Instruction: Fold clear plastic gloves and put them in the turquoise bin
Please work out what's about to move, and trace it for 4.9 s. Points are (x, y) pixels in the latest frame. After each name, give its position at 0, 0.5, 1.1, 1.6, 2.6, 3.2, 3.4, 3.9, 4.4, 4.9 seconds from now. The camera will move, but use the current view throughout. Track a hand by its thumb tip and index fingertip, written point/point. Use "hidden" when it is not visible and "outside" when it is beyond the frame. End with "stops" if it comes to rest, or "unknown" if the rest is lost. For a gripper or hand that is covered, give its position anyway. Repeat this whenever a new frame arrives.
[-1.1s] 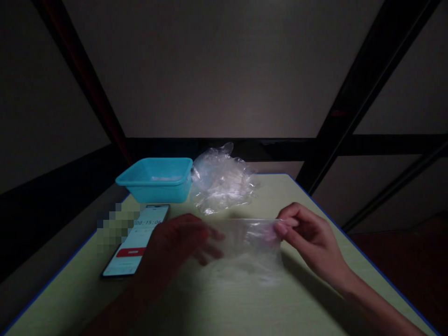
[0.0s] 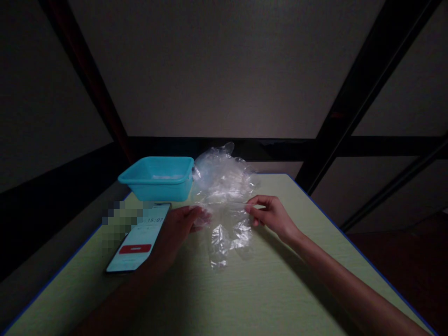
clear plastic glove: (225, 231) (221, 238) (241, 270) (241, 262) (238, 262) (236, 259) (235, 259) (233, 258) (232, 260) (238, 260)
left hand: (205, 206)/(209, 215) (215, 274)/(237, 258) outside/(270, 305) (215, 239)/(222, 224) (233, 270)/(233, 233) (228, 275)/(228, 231) (221, 277)/(221, 230) (206, 273)/(218, 245) (206, 275)/(217, 246) (210, 247)/(216, 235)
right hand: (244, 209)/(248, 210) (255, 206)/(253, 205) (258, 236)/(252, 223) (247, 221)/(242, 210) (244, 270)/(236, 231) stops

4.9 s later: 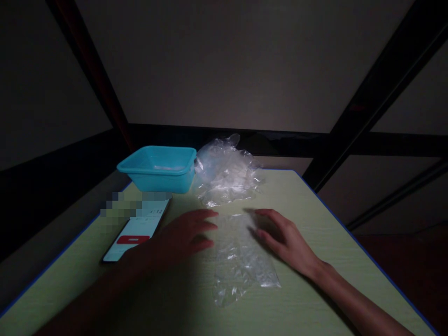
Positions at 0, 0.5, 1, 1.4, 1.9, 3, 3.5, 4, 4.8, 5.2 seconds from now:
clear plastic glove: (238, 258) (238, 255) (237, 256) (239, 257) (243, 238) (238, 249) (238, 257) (231, 253) (230, 249) (230, 247)
left hand: (210, 242)/(216, 230) (259, 216)/(258, 212) (258, 221)/(257, 218) (256, 227)/(261, 215) (239, 202)/(236, 195) (234, 299)/(240, 300) (246, 317)/(249, 318) (254, 317)/(256, 319) (218, 259)/(228, 232) (221, 266)/(231, 232)
right hand: (258, 230)/(252, 214) (269, 226)/(263, 220) (265, 231)/(259, 219) (259, 230)/(261, 218) (261, 227)/(266, 231) (279, 256)/(263, 252) (273, 253)/(268, 228) (261, 225)/(255, 202) (236, 248)/(226, 221) (247, 284)/(235, 248)

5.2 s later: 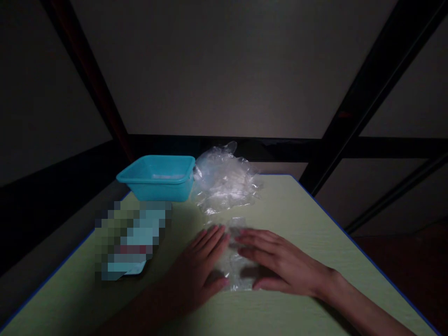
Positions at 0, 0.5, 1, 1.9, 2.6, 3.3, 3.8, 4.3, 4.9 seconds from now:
clear plastic glove: (231, 256) (229, 253) (228, 254) (227, 247) (236, 250) (232, 236) (231, 235) (232, 235) (234, 237)
left hand: (222, 275)/(231, 239) (228, 275)/(241, 267) (227, 279)/(239, 271) (227, 269)/(240, 272) (214, 256)/(222, 247) (207, 235)/(207, 225) (204, 246)/(205, 225) (201, 254)/(208, 229) (206, 252)/(206, 252)
right hand: (249, 293)/(236, 256) (255, 289)/(261, 295) (258, 291)/(258, 295) (254, 279)/(240, 258) (263, 266)/(250, 267) (248, 230)/(255, 239) stops

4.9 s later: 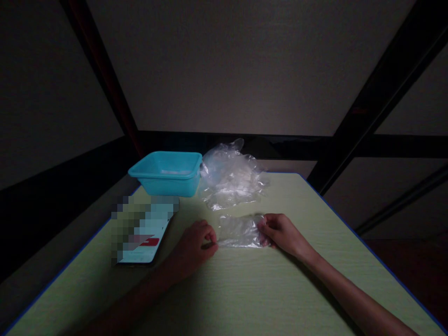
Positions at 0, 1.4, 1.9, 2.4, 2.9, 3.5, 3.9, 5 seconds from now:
left hand: (212, 246)/(213, 246) (213, 256)/(214, 230) (214, 253)/(216, 231) (220, 252)/(219, 227) (216, 254)/(220, 225) (212, 253)/(222, 227) (214, 250)/(223, 224) (221, 241)/(222, 228)
right hand: (254, 224)/(261, 233) (260, 225)/(261, 229) (262, 225)/(260, 225) (263, 225)/(259, 222) (263, 225)/(259, 221) (264, 224)/(259, 220) (264, 225)/(259, 215) (245, 243)/(251, 217)

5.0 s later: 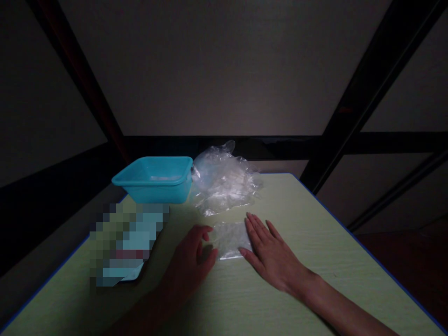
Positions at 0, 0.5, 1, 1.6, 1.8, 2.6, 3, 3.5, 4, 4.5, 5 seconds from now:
clear plastic glove: (234, 240) (228, 240) (236, 240) (239, 238) (241, 238) (243, 237) (241, 239) (239, 239) (238, 235) (269, 283) (245, 265)
left hand: (214, 248)/(215, 234) (275, 262)/(257, 225) (262, 265)/(242, 227) (238, 258)/(228, 227) unknown
right hand: (240, 248)/(245, 220) (251, 252)/(241, 224) (245, 245)/(241, 222) (249, 245)/(249, 220) (250, 245)/(250, 220) (249, 253)/(255, 217) (263, 256)/(255, 235) (267, 247)/(264, 252) (268, 242)/(261, 246) (272, 239)/(264, 227) (256, 215)/(247, 221)

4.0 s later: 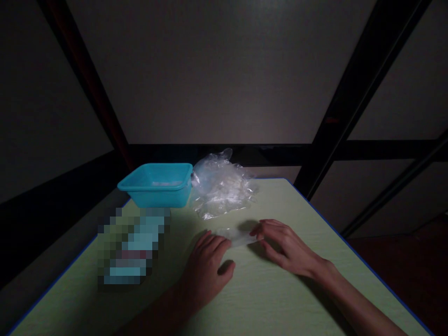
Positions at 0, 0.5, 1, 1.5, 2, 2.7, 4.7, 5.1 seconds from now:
clear plastic glove: (234, 237) (261, 278) (240, 264) (233, 251) (240, 252) stops
left hand: (226, 260)/(234, 249) (248, 296)/(248, 291) (245, 256)/(241, 265) (236, 243)/(234, 251) (227, 245)/(227, 246) (226, 247)/(227, 250) (229, 255)/(231, 249) (230, 254)/(232, 239)
right hand: (261, 243)/(255, 247) (263, 238)/(257, 228) (250, 218)/(242, 224) (236, 252)/(238, 251) (241, 245)/(241, 244) (240, 247)/(245, 250) (245, 233)/(250, 222) (249, 230)/(246, 218)

